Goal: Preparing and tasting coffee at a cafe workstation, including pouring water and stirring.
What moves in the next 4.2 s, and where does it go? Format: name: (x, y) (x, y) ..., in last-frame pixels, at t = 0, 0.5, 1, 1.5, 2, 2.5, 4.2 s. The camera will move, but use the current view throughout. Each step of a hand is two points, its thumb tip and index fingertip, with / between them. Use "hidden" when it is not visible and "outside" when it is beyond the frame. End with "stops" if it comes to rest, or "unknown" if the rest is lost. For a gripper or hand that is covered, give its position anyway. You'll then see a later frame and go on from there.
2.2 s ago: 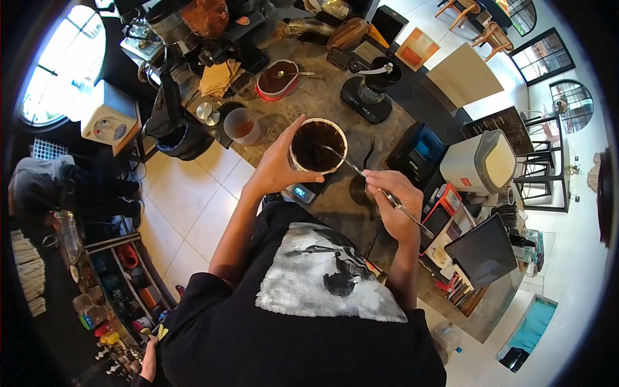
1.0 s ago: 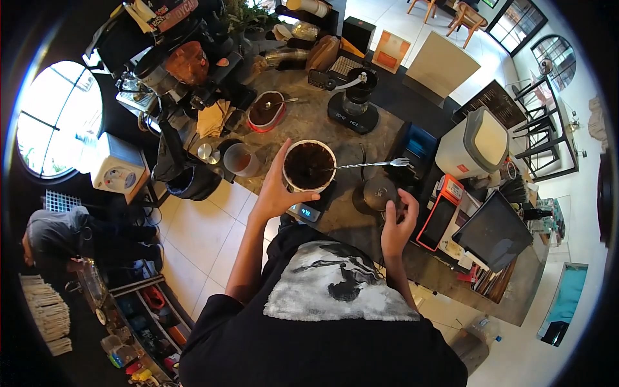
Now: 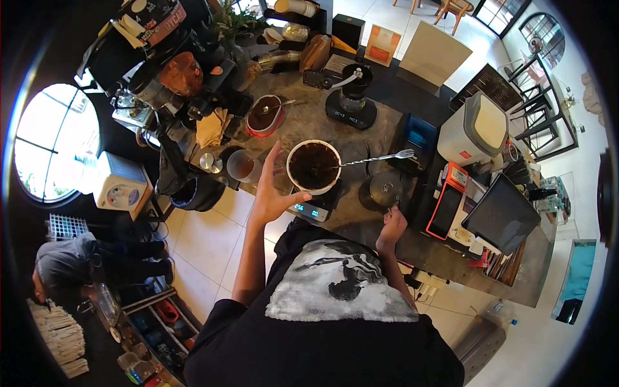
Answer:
black gooseneck kettle: (382, 191) (381, 208) (360, 231) (327, 214) (318, 196) (312, 179) (313, 201)
left hand: (311, 196)/(278, 143) (309, 198)/(297, 135) (306, 201)/(316, 138) (308, 196)/(321, 139) (309, 196)/(322, 140) unknown
right hand: (394, 207)/(390, 217) (400, 236)/(392, 242) (401, 278)/(391, 287) (395, 267)/(384, 286) (400, 251)/(392, 273) (396, 238)/(392, 261) (393, 260)/(391, 284)

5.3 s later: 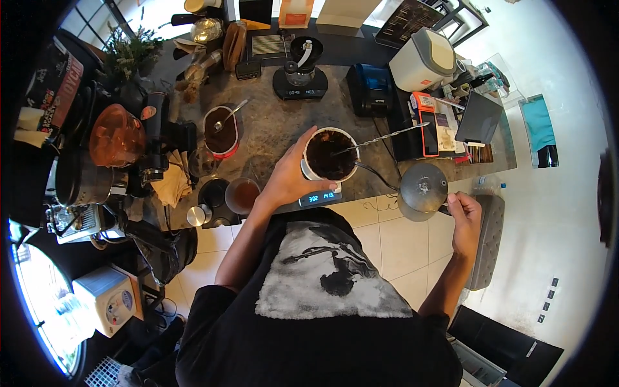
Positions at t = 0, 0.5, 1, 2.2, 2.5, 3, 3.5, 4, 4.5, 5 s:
black gooseneck kettle: (423, 191) (424, 182) (420, 172) (410, 159) (403, 160) (400, 162) (399, 161) (396, 162) (398, 169) (403, 178)
right hand: (450, 195)/(450, 210) (451, 185)/(453, 202) (448, 174)/(451, 192) (438, 159)/(439, 176) (433, 158)/(439, 179) (430, 161)/(435, 180) (429, 161)/(431, 180) (426, 164)/(429, 181) (429, 168)/(432, 190) (432, 178)/(440, 198)

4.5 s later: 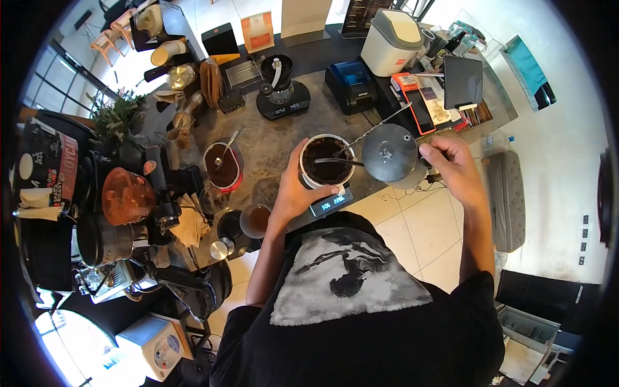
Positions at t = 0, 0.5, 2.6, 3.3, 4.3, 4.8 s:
black gooseneck kettle: (393, 156) (400, 163) (405, 158) stops
right hand: (422, 146)/(432, 166) (428, 155)/(442, 172) (434, 149)/(446, 168) (435, 149)/(449, 168) stops

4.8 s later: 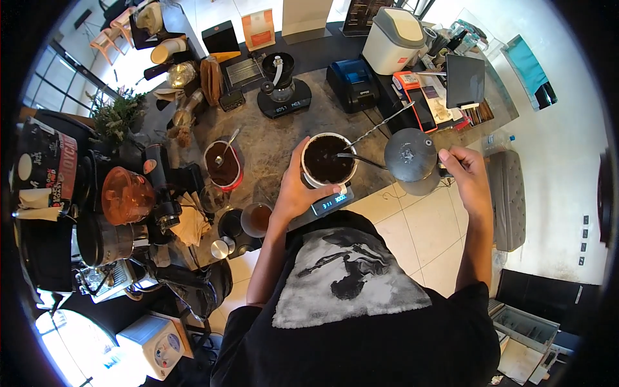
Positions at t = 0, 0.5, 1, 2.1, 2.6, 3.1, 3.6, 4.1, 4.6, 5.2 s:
black gooseneck kettle: (411, 160) (412, 161) (411, 162) (410, 160) (413, 166) (408, 173) (404, 179) (411, 184) (407, 175) (381, 148)
right hand: (441, 151)/(454, 172) (440, 152)/(451, 173) (440, 153)/(452, 175) (439, 151)/(449, 172) (441, 159)/(452, 179) (438, 168)/(445, 185) (437, 179)/(437, 193) (443, 188)/(445, 202) (433, 179)/(435, 188) (402, 150)/(403, 158)

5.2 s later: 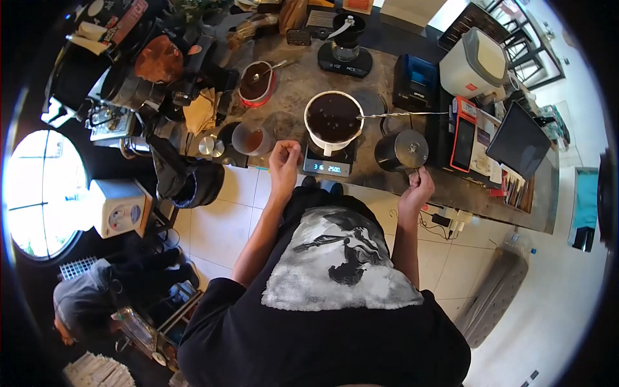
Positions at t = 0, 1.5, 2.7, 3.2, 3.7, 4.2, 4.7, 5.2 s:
long twisted metal bar spoon: (395, 114) (395, 114) (388, 97) (387, 78) (376, 80) (380, 88) (393, 95) (407, 98)
black gooseneck kettle: (402, 151) (396, 136) (398, 131) stops
left hand: (296, 146)/(297, 146) (334, 160)/(305, 131) (313, 155)/(304, 134) stops
right hand: (422, 168)/(418, 176) (422, 155)/(415, 152) (403, 88)/(393, 94) (398, 70)/(385, 76) (390, 71)/(378, 78) (390, 77)/(381, 85) (402, 86)/(394, 94) (422, 90)/(415, 96)

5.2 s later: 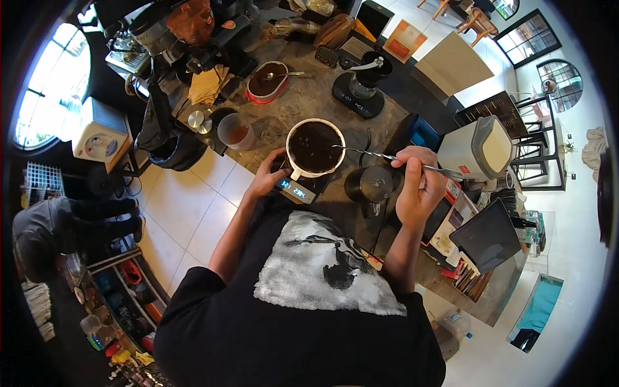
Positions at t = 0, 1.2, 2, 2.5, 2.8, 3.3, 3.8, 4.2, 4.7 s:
long twisted metal bar spoon: (393, 158) (364, 170) (365, 140) (374, 151) (369, 167) (356, 161) (360, 140) (370, 139) (370, 135)
right hand: (411, 156)/(402, 159) (361, 164)/(363, 166) (376, 133)/(375, 133) (384, 144)/(381, 146) (372, 161)/(373, 164) (365, 157)/(362, 158) (371, 136)/(368, 136) (384, 135)/(381, 134) (387, 133)/(383, 130)

